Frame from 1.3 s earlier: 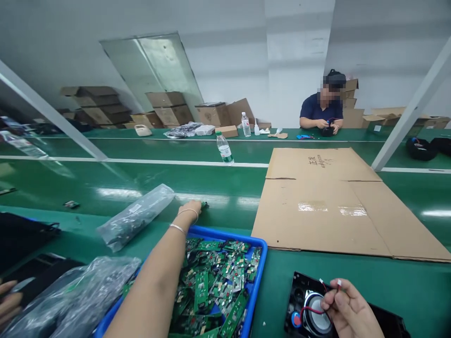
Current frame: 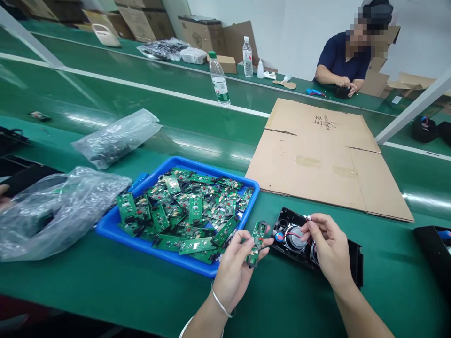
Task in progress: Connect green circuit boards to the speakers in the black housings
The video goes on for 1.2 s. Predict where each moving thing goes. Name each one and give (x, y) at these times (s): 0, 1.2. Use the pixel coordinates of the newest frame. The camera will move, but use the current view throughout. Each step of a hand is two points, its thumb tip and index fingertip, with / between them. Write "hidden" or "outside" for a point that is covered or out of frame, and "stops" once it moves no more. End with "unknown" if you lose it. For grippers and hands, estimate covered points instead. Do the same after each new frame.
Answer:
left hand: (257, 238)/(250, 240) (267, 267)/(269, 242)
right hand: (308, 223)/(304, 222) (276, 255)/(271, 261)

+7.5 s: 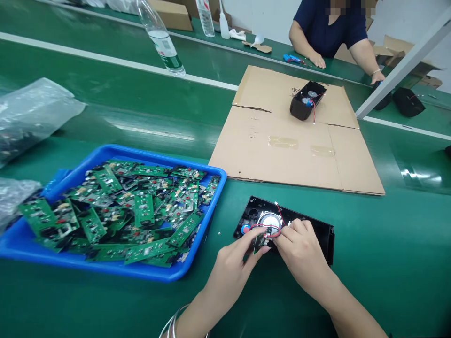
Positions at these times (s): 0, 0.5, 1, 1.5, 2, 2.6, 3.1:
green circuit board: (262, 241) (259, 242) (255, 246) (251, 243) (269, 231) (275, 240) (274, 238)
left hand: (267, 244)/(270, 231) (266, 244)/(272, 232) (265, 244)/(279, 231) (261, 247)/(265, 235) (278, 242)/(276, 236) (280, 244)/(283, 234) (280, 243)/(282, 234)
right hand: (279, 235)/(275, 246) (278, 236)/(275, 245) (271, 236)/(270, 237) (283, 216)/(280, 215) (290, 246)/(285, 251) (287, 244)/(283, 251) (287, 241)/(287, 244)

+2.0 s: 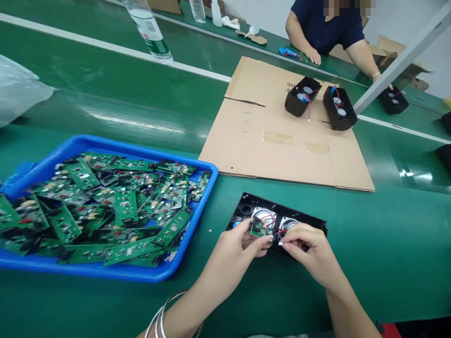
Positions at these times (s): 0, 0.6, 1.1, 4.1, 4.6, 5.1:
black speaker housing: (278, 223) (278, 223) (278, 223) (390, 249) (384, 251) (404, 257)
green circuit board: (262, 227) (269, 237) (268, 235) (410, 243) (410, 243) hidden
black speaker housing: (302, 97) (302, 97) (302, 97) hidden (316, 108) (306, 161)
right hand: (283, 242)/(279, 248) (280, 240)/(277, 247) (281, 238)/(280, 240) (425, 278)/(422, 257) (416, 270)/(407, 256) (318, 242)/(313, 225)

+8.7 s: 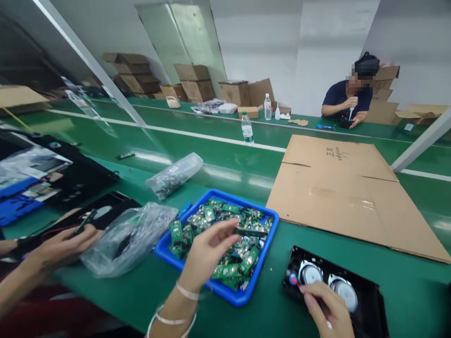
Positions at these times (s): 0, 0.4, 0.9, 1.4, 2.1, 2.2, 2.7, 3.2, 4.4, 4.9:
green circuit board: (250, 232) (289, 309) (276, 299) (265, 303) (269, 315) (271, 315) (273, 304) (296, 321) (312, 297) (306, 292)
left hand: (237, 230)/(235, 219) outside/(281, 336) (273, 318)/(273, 295) (259, 300)/(265, 274) (273, 306)/(281, 294) (275, 309)/(283, 295) (280, 322)/(282, 285) (305, 330)/(295, 310) (315, 302)/(320, 290) (314, 300)/(315, 285)

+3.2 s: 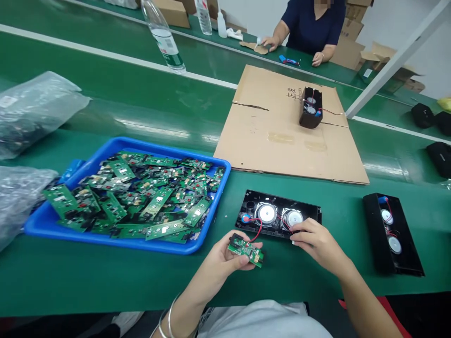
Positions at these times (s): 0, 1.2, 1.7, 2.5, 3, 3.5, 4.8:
green circuit board: (245, 250) (263, 229) (258, 226) (264, 223) (267, 223) (269, 220) (264, 217)
left hand: (252, 254)/(246, 242) (266, 232)/(271, 222) (264, 230)/(266, 219) (270, 223)/(262, 216) (274, 227)/(271, 216) (276, 224)/(277, 214) (275, 218)/(269, 213)
right hand: (296, 240)/(290, 242) (274, 222)/(271, 220) (269, 220)/(267, 218) (287, 227)/(281, 230) (282, 224)/(280, 231) (283, 221)/(283, 232) (292, 240)/(297, 203)

